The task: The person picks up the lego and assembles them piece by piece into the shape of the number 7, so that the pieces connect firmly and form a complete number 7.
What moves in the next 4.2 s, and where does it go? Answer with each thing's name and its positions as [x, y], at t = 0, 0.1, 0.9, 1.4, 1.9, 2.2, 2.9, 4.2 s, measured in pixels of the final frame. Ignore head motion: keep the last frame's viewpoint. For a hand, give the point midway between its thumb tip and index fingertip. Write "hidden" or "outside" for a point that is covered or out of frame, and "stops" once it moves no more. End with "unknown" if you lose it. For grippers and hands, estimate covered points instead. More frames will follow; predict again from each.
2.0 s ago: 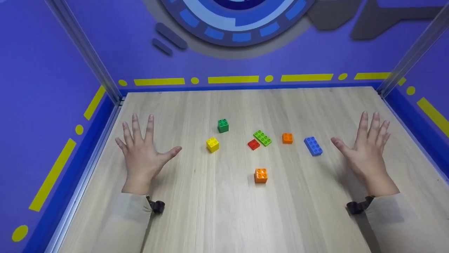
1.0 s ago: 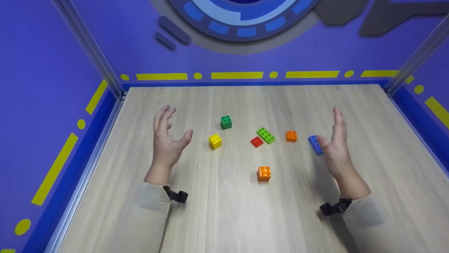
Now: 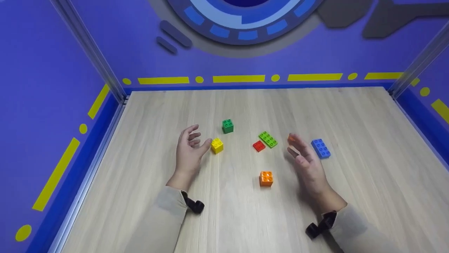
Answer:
yellow square brick: [217, 145] [217, 145] [218, 146] [222, 146] [234, 151] [240, 153] [260, 159] [269, 173]
left hand: [208, 136] [210, 138] [218, 148] [221, 149] [233, 152] [239, 155] [260, 160] [269, 177]
right hand: [294, 148] [288, 154] [270, 180] stops

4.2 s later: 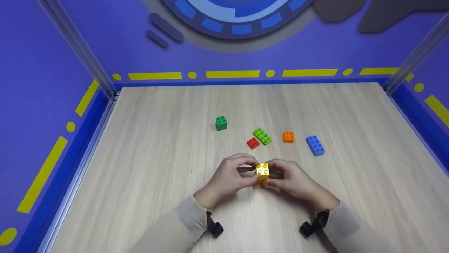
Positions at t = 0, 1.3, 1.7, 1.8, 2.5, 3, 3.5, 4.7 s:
dark green square brick: [222, 123] [222, 123] [222, 123] [222, 123] [222, 123] [222, 123] [224, 125] [253, 147]
left hand: [263, 175] [263, 175] [263, 174] [261, 170] [222, 128] [223, 124] [225, 126] [252, 147]

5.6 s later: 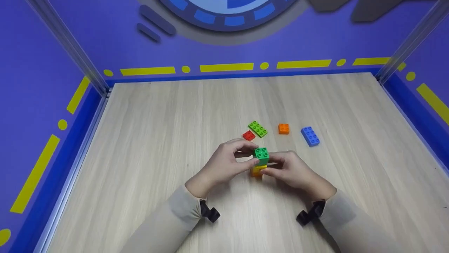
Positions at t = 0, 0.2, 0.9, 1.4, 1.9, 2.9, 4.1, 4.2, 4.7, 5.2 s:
lime green long flat brick: [258, 129] [258, 129] [258, 129] [258, 129] [258, 129] [259, 127] [262, 132] [261, 134] [258, 145] [256, 154]
right hand: [260, 168] [260, 168] [261, 167] [269, 146] [268, 130] [267, 134] [272, 141] [272, 142] [270, 151] [269, 156]

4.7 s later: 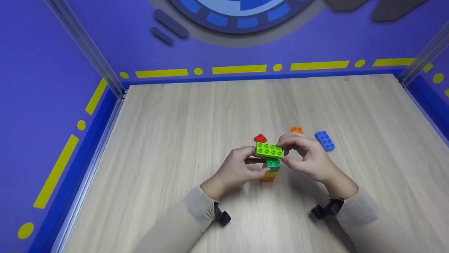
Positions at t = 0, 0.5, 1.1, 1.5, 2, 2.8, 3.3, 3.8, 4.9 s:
lime green long flat brick: [269, 150] [268, 159] stops
left hand: [271, 165] [271, 166] [270, 167] [270, 167] [270, 167] [268, 168] [258, 145] [260, 142] [255, 144]
right hand: [282, 156] [281, 161] [275, 161] stops

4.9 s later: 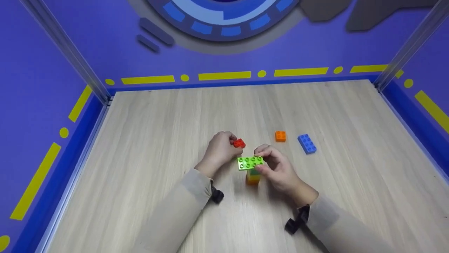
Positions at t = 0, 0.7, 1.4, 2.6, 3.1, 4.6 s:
small red flat brick: [239, 143] [229, 144] [229, 159] [231, 163] stops
blue long brick: [307, 144] [307, 144] [307, 144] [307, 144] [307, 144] [307, 131]
left hand: [241, 148] [232, 150] [232, 165] [242, 169] stops
right hand: [258, 164] [258, 165] [259, 166] [259, 165] [269, 148] [311, 135]

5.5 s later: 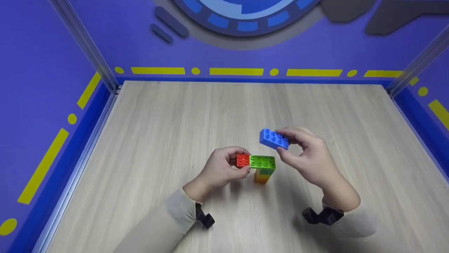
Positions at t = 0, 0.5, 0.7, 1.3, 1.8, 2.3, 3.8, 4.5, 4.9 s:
blue long brick: [274, 139] [258, 152] [255, 156] [250, 157] [249, 158] [250, 157] [250, 158] stops
right hand: [279, 144] [265, 156] [262, 161] [257, 163] stops

